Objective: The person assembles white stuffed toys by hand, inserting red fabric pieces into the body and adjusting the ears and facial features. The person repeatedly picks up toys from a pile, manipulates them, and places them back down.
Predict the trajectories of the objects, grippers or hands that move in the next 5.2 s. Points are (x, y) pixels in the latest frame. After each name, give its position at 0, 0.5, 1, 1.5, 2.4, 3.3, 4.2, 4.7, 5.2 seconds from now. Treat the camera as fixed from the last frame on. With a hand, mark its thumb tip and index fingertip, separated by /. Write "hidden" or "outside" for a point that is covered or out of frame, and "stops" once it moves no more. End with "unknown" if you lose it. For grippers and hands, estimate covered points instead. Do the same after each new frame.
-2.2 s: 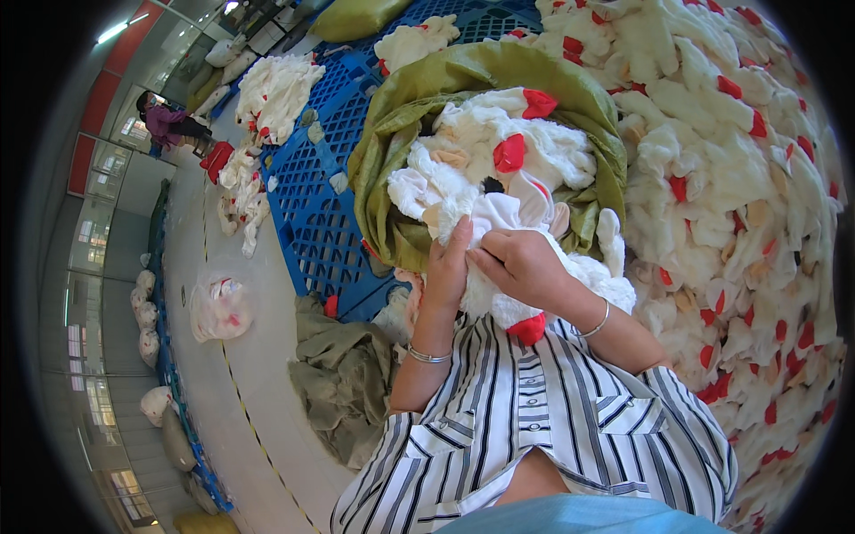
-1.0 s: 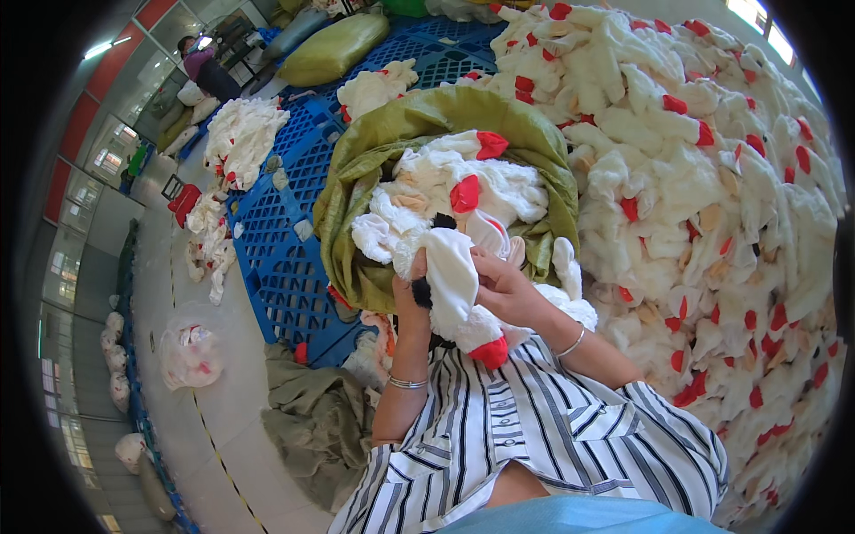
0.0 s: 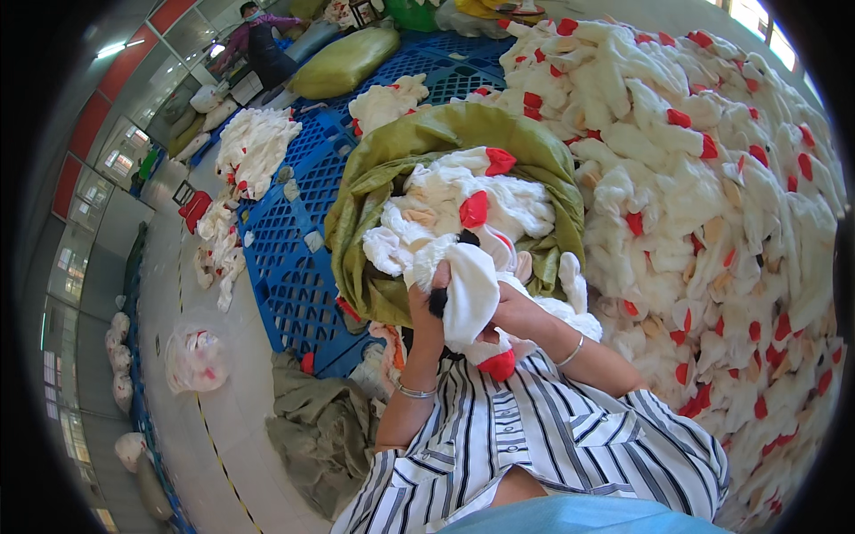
white plush lamb skin with red paws: (468, 300) (464, 292) (450, 261) (449, 265) (443, 267) (445, 269) (439, 268) stops
left hand: (442, 268)/(451, 264) (405, 257)/(416, 269) (430, 209)/(416, 194) (452, 254)/(443, 235) (469, 252)/(470, 239) (466, 263)/(461, 254) (456, 262)/(458, 227) (465, 266)/(463, 241) (471, 274)/(468, 251)
right hand: (468, 308)/(462, 319) (522, 283)/(523, 305) (473, 235)/(477, 223) (503, 247)/(502, 237) (485, 238)/(477, 218) (483, 244)/(485, 233) (467, 267)/(476, 251) (476, 263)/(475, 259) (476, 272)/(474, 267)

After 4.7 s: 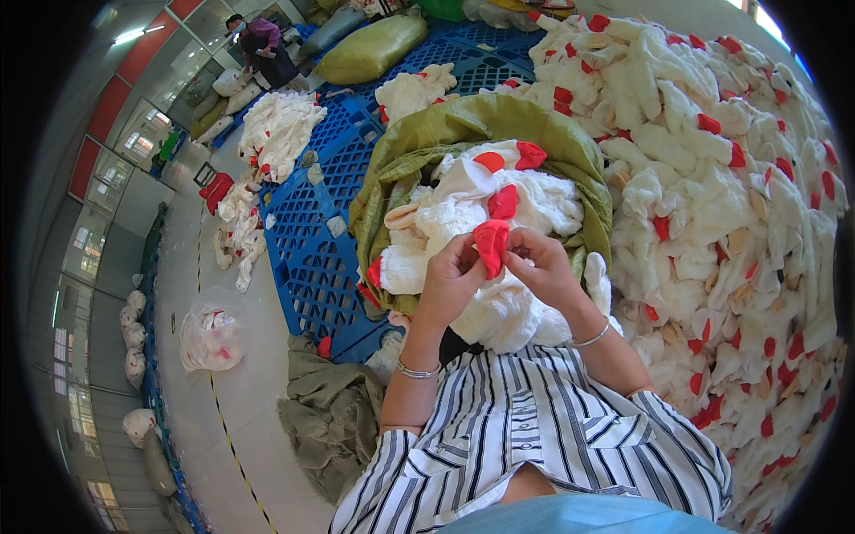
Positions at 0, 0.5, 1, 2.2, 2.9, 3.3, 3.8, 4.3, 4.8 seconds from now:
white plush lamb skin with red paws: (465, 260) (465, 259) (466, 260) (474, 280) (465, 279) (477, 264) (483, 259) (445, 272) (433, 279)
left hand: (492, 259)/(490, 234) (497, 267)/(495, 244) (501, 278)/(499, 265) (447, 243)/(445, 242) (463, 252)/(465, 242) (463, 260)/(468, 257) (470, 258)/(476, 251) (488, 266)/(492, 255) (478, 268)/(485, 256)
right hand: (503, 256)/(502, 252) (503, 266)/(500, 260) (504, 268)/(501, 262) (511, 246)/(517, 241) (492, 256)/(499, 250) (525, 227)/(521, 223) (593, 24)/(597, 18) (580, 30)/(579, 23) (565, 31)/(560, 23)

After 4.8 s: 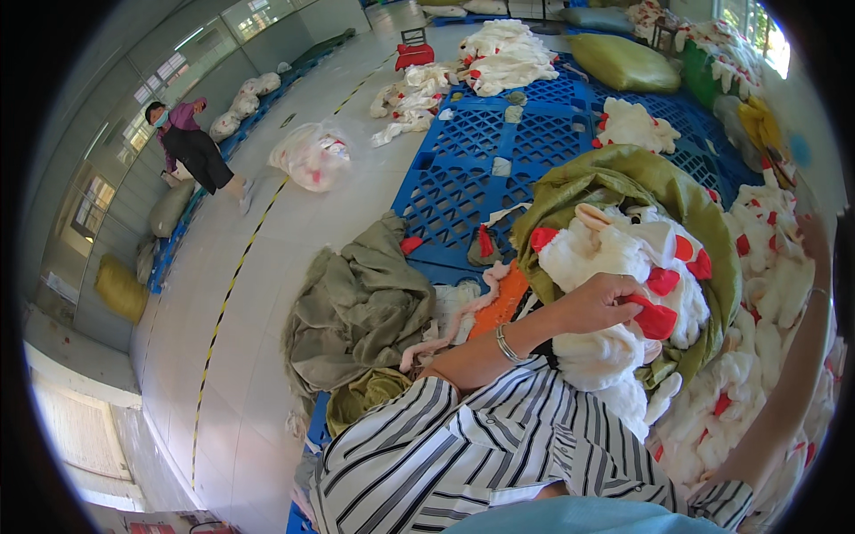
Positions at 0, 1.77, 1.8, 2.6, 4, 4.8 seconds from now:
white plush lamb skin with red paws: (598, 287) (638, 328) (639, 328) (637, 324) (675, 249) (635, 270)
left hand: (636, 311)/(645, 306) (641, 260)/(660, 243) (641, 261)/(661, 245) (641, 273)/(646, 263) (608, 89)/(608, 70) (584, 311)/(589, 300)
right hand: (788, 209)/(789, 198) (655, 286)/(665, 282) (655, 286)/(664, 284) (665, 286)/(669, 278) (813, 228)/(812, 230) (658, 347)/(657, 337)

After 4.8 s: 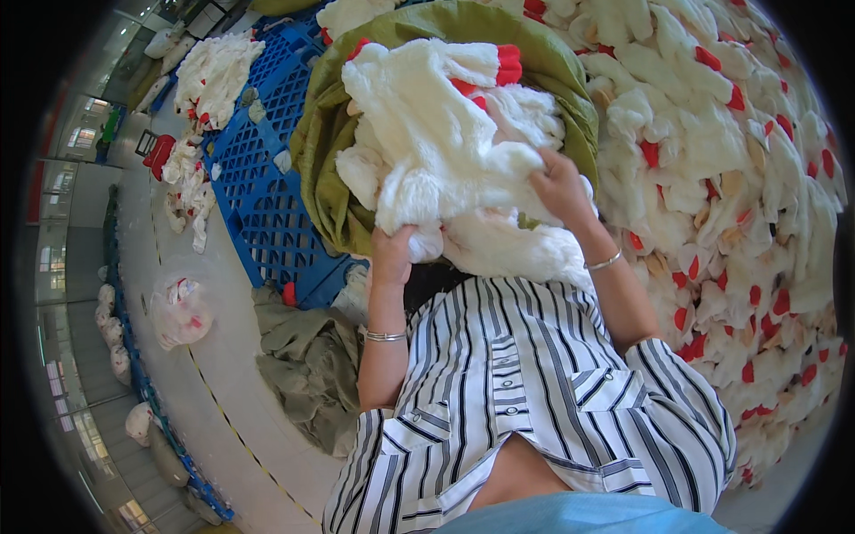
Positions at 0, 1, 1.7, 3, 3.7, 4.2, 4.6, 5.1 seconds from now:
white plush lamb skin with red paws: (430, 140) (439, 174) hidden hidden hidden hidden hidden hidden
white plush lamb skin with red paws: (514, 248) (514, 248) (514, 248) (443, 230) (418, 268) (441, 252) (456, 251) (456, 258)
left hand: (423, 221)/(421, 203) (410, 183)/(417, 184) (375, 197)/(386, 200) (428, 205)/(408, 181) (209, 248)/(245, 272) (321, 235)/(321, 258) (447, 237)/(427, 205) (426, 223)/(438, 229)
right hand: (523, 180)/(514, 171) (481, 163)/(491, 180) unknown

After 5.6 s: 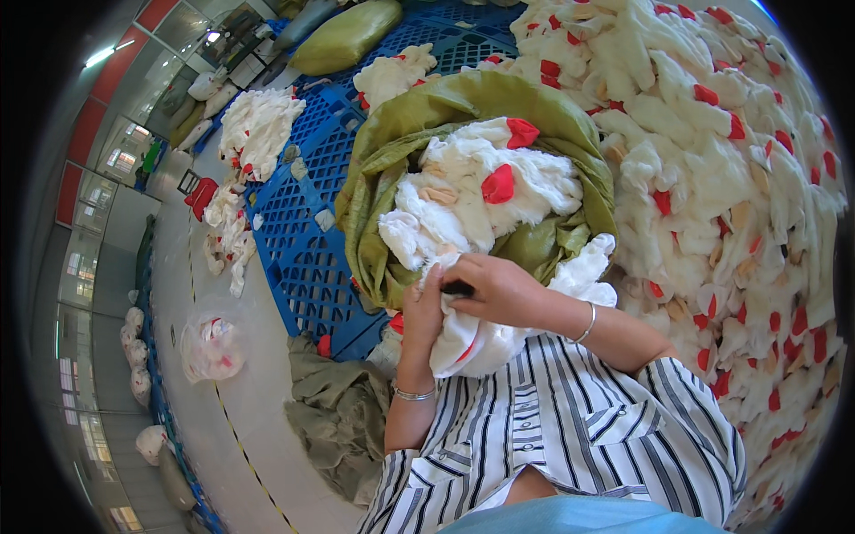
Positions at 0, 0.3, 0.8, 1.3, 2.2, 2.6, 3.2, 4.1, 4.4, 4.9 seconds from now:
white plush lamb skin with red paws: (477, 327) (477, 331) (478, 321) (475, 312) (471, 294) (471, 301) (484, 267) (448, 265) (459, 276) (467, 266)
left hand: (437, 268)/(454, 273) (450, 294)/(460, 298) (434, 264)/(450, 262) (410, 266)/(426, 261) (407, 243)/(427, 237) (415, 244)/(438, 240) (364, 190)/(364, 197) (379, 251)/(368, 228) (409, 240)/(406, 204) (451, 243)/(448, 226)
right hand: (462, 298)/(459, 287) (485, 262)/(490, 259) (456, 329)/(473, 312) (485, 269)/(499, 287) (474, 284)/(466, 280) (468, 306)/(459, 292) (577, 188)/(549, 175) (515, 299)/(512, 277) (451, 248)/(451, 230) (471, 239)/(472, 218)

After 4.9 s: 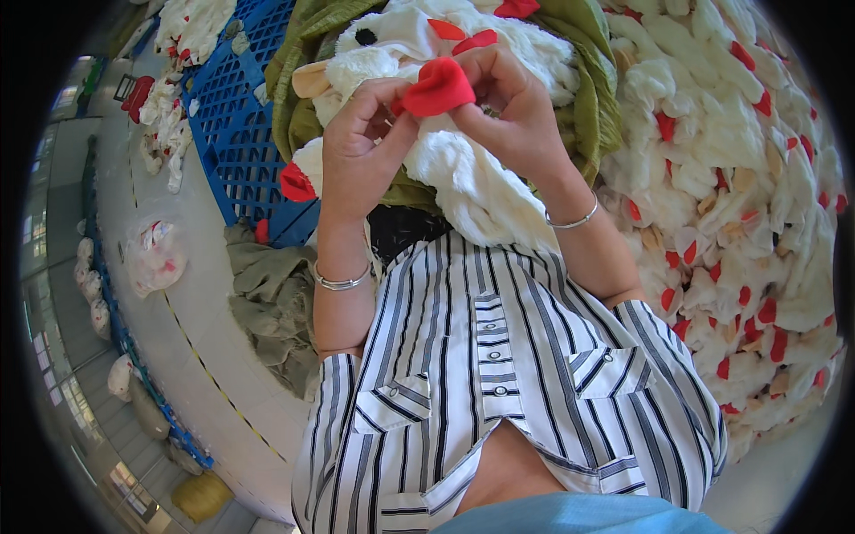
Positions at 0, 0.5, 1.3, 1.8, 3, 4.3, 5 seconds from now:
white plush lamb skin with red paws: (434, 144) (443, 145) (439, 131) (438, 124) (423, 198) hidden hidden
bunch of white plush lamb skins: (528, 40) (528, 40) (528, 40) (528, 40) (528, 40) (454, 75) (463, 112)
left hand: (416, 111)/(414, 88) (422, 93)/(423, 80) (436, 98)/(437, 87) (402, 75)/(408, 62) (285, 144)/(288, 145) (404, 40)/(386, 30) (403, 53)/(394, 43)
right hand: (446, 108)/(451, 81) (498, 59)/(515, 67) (471, 117)/(455, 112) (436, 153)/(449, 118) (492, 230)/(452, 215) (488, 30)/(504, 24) (464, 17)/(470, 3)

